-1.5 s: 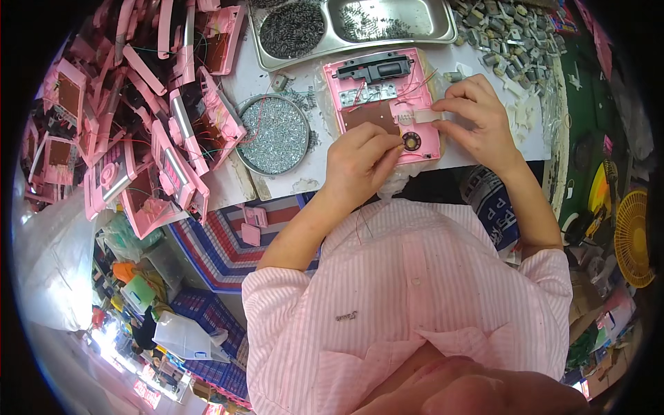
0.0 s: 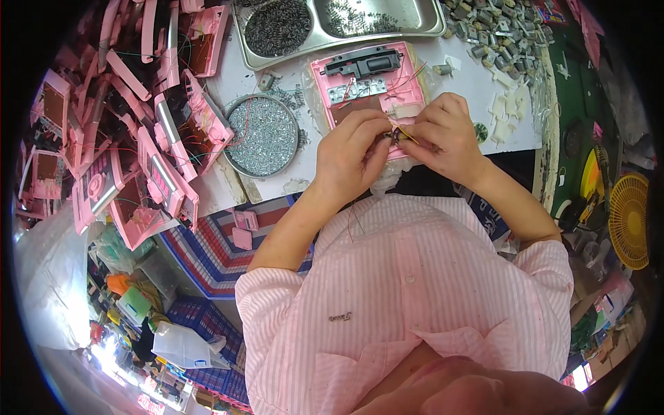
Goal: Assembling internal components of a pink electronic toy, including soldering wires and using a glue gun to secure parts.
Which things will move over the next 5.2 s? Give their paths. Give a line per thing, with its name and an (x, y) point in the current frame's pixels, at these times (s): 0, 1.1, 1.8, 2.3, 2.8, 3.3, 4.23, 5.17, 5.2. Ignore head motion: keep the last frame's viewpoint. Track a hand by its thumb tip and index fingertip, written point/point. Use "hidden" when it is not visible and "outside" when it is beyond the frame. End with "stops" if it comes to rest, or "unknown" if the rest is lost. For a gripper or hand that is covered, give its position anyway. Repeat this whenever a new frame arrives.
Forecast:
small silver motor: hidden (450, 101) (530, 127) (485, 130) (481, 131) (431, 158) (422, 169) (432, 92) (427, 90)
left hand: (385, 139)/(388, 125) (445, 114)/(444, 92) outside (499, 4)/(497, 0) (415, 160)/(420, 151) (414, 178)/(410, 147) (408, 171)/(406, 164) (381, 99)/(376, 94) (372, 105)/(368, 100)
right hand: (407, 145)/(412, 132) (467, 116)/(464, 87) (540, 149)/(524, 104) (490, 144)/(484, 120) (488, 144)/(480, 120) (439, 174)/(417, 137) (425, 180)/(429, 166) (437, 105)/(437, 80) (433, 103)/(433, 78)

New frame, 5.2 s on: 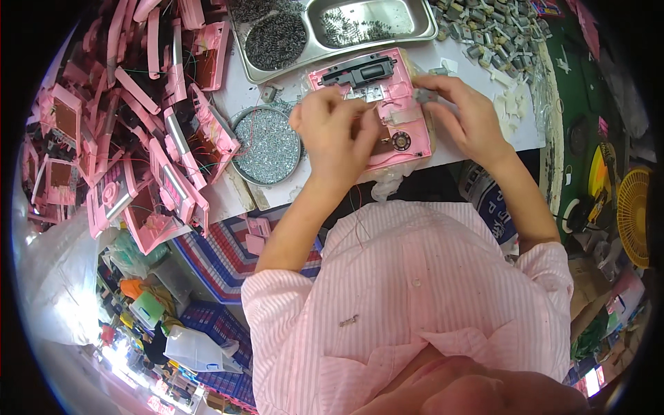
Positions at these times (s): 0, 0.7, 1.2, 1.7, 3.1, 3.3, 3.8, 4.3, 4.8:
small silver motor: (422, 95) hidden hidden hidden (398, 89) stops
black soldering iron: (611, 182) (611, 182) (611, 182) (611, 182) (520, 146) (475, 139) (466, 135) (477, 134) (483, 128)
left hand: (368, 114)/(364, 109) (357, 98)/(355, 93) (371, 108)/(363, 103) (389, 114)/(389, 88) (395, 101)/(390, 95) stops
right hand: (429, 108)/(427, 83) (386, 102)/(388, 91) (400, 103)/(397, 94) (401, 106)/(399, 97) (521, 151)/(527, 140) (469, 142)/(474, 124) (459, 144)/(465, 128) (470, 142)/(479, 127) (477, 137)/(486, 120)

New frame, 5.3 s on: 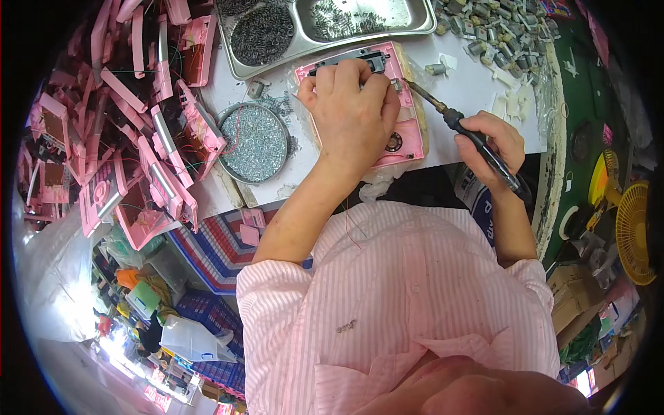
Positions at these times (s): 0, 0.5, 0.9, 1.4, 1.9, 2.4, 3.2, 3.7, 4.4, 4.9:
black soldering iron: (466, 131) (459, 130) (461, 129) (464, 126) (466, 115) (366, 75) (430, 108) (405, 124) (405, 125) (398, 121)
left hand: (388, 92)/(384, 90) (391, 91)/(384, 89) (392, 92)/(385, 90) (398, 96)/(385, 87) (333, 101)/(330, 95) (366, 95)/(369, 91) (362, 94)/(355, 95) (356, 93)/(347, 96) stops
right hand: (455, 136)/(465, 121) (451, 138)/(458, 122) (452, 136)/(461, 119) (457, 132)/(466, 116) (464, 126)/(476, 105) (387, 88)/(388, 48) (451, 112)/(461, 88) (426, 128)/(434, 108) (430, 124)/(433, 106) (422, 119)/(424, 102)

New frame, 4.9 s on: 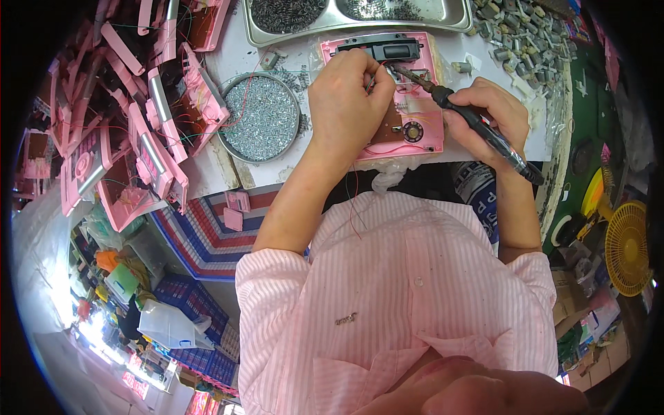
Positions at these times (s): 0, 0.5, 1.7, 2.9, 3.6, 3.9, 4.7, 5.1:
black soldering iron: (461, 111) (469, 115) (506, 121) (490, 125) (496, 127) (496, 126) (516, 128) (518, 133)
left hand: (381, 72)/(372, 77) (384, 69)/(374, 71) (413, 89)/(398, 72) (418, 78)/(415, 70) unknown
right hand: (448, 114)/(455, 97) (456, 120)/(468, 102) (493, 125)/(508, 110) (478, 128)/(489, 113) (486, 129)/(497, 116) (485, 128)/(497, 115) (506, 128)/(518, 114) (511, 137)/(523, 124)

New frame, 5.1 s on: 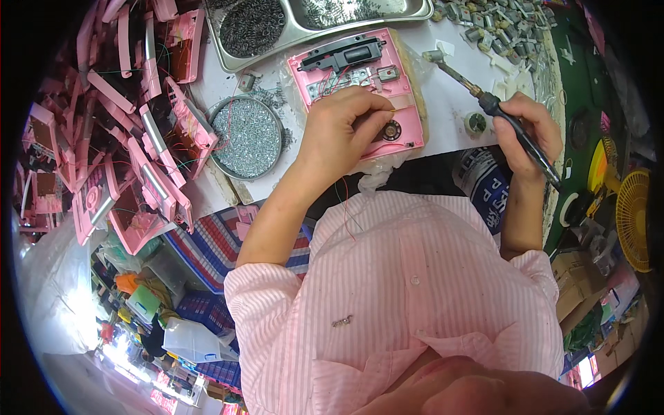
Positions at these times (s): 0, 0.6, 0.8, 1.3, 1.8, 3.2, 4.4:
black soldering iron: (500, 114) (467, 149) (463, 147) (477, 145) (472, 149) (619, 205) (612, 176)
left hand: (388, 118)/(383, 109) (387, 116)/(380, 113) (386, 116)/(381, 113) (384, 117)/(380, 113) (388, 124)/(391, 117) (377, 126)/(381, 122) (364, 112)/(374, 92)
right hand: (493, 119)/(503, 104) (459, 152)/(464, 138) (456, 152)/(461, 137) (470, 147)/(477, 133) (464, 153)/(471, 140) (619, 202)/(619, 201) (404, 141)/(399, 117)

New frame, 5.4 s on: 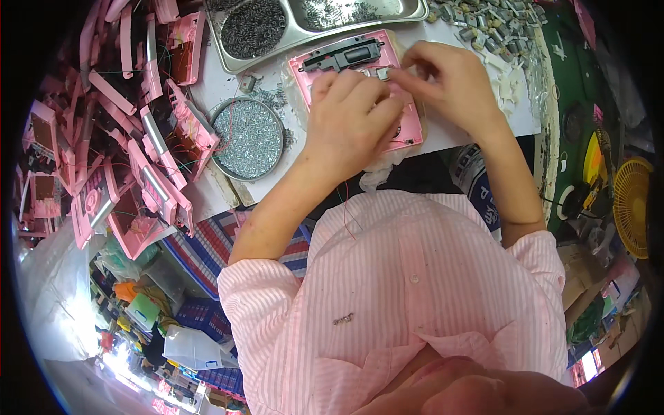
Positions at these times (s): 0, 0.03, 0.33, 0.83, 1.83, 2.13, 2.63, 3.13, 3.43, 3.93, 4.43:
black soldering iron: (605, 164) (605, 164) (605, 164) (608, 161) (477, 158) (473, 156) (471, 155) (470, 155) (479, 157) (572, 170) (625, 198)
left hand: (389, 115)/(393, 100) (394, 118)/(398, 105) (390, 113)/(392, 107) (389, 119)/(393, 112) (387, 125)/(396, 120) (388, 126)/(396, 121) (387, 126)/(397, 120) (387, 123)/(398, 118) (387, 123)/(396, 118) (377, 127)/(387, 122) (380, 123)/(389, 118)
right hand: (404, 73)/(417, 68) (412, 73)/(422, 69) (588, 152)/(585, 145) (614, 171)/(610, 165) (479, 164)/(480, 152) (475, 158)/(475, 148) (476, 159)/(476, 149) (473, 160)/(474, 148) (481, 162)/(483, 150) (562, 178)/(561, 165) (618, 193)/(618, 190)

